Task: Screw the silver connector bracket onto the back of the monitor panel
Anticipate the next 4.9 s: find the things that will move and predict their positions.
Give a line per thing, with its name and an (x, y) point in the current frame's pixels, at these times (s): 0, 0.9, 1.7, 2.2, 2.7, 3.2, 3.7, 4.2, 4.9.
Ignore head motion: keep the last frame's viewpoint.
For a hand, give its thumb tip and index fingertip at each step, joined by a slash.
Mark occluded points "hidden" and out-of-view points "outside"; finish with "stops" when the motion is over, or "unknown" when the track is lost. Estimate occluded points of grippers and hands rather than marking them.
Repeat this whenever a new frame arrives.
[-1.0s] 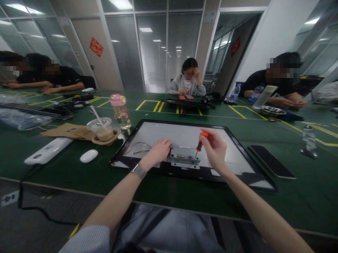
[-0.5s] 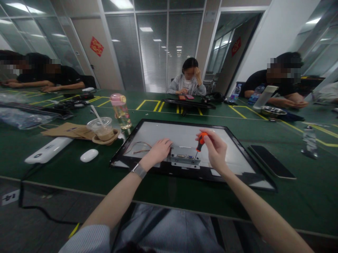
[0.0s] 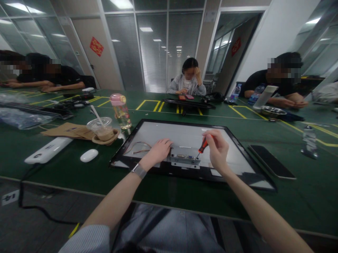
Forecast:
right hand: (207, 135)/(202, 137) (212, 133)/(205, 137) (202, 136)/(207, 136) (207, 134)/(207, 139) (215, 134)/(203, 133) (206, 140)/(199, 139) (202, 140)/(198, 130) (206, 139)/(199, 137) (207, 139)/(199, 137)

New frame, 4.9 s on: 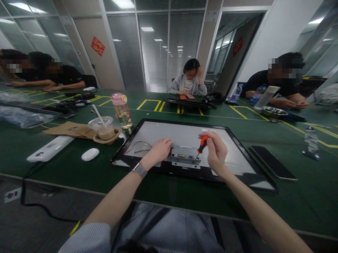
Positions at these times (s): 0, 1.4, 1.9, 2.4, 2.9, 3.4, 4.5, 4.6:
right hand: (208, 139)/(199, 137) (209, 137)/(201, 137) (211, 138)/(200, 136) (204, 136)/(203, 135) (209, 130)/(209, 132) (208, 130)/(204, 130) (210, 128)/(201, 138) (212, 126)/(201, 136)

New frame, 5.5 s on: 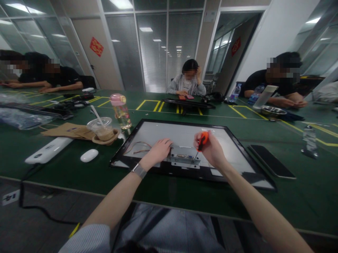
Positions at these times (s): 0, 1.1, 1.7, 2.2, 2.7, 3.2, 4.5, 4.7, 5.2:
right hand: (208, 129)/(201, 139) (213, 126)/(201, 141) (212, 127)/(201, 138) (214, 126)/(200, 139) (213, 125)/(202, 141) (211, 128)/(200, 139) (199, 140)/(198, 134) (198, 140)/(196, 134) (202, 137)/(198, 130)

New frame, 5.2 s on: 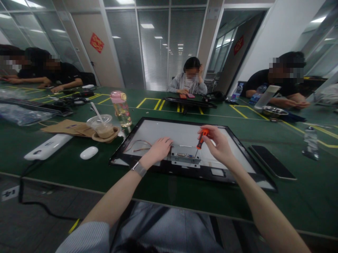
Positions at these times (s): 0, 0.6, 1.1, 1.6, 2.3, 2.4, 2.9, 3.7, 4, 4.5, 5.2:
right hand: (203, 136)/(200, 129) (199, 139)/(198, 129) (196, 140)/(199, 133) (198, 135)/(202, 128) (197, 141)/(197, 132) (199, 141)/(196, 131) (200, 140)/(199, 130) (201, 141)/(200, 134) (202, 141)/(198, 136) (202, 142)/(198, 136) (197, 142)/(201, 129)

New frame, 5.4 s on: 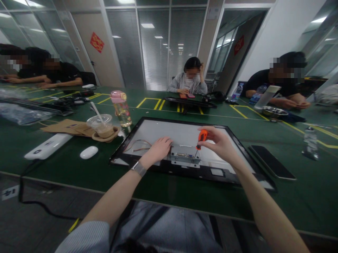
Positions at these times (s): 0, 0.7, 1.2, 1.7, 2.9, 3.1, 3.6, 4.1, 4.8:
orange and black screwdriver: (199, 144) (191, 142) (189, 144) (183, 145) (185, 145) stops
right hand: (197, 143)/(198, 132) (194, 138)/(196, 127) (191, 141)/(192, 130) (186, 144)/(181, 136) (193, 136)/(187, 134) (191, 140)/(188, 140) (192, 138)/(187, 134) stops

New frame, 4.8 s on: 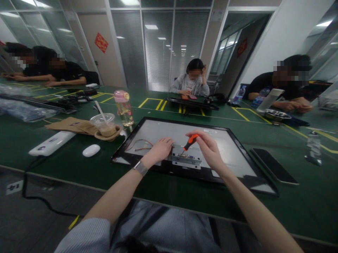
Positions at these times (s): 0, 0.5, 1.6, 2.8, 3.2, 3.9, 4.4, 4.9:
right hand: (195, 138)/(189, 135) (192, 141)/(191, 137) (190, 143)/(189, 134) (194, 142)/(189, 133) (194, 141)/(189, 137) (193, 144)/(190, 132) stops

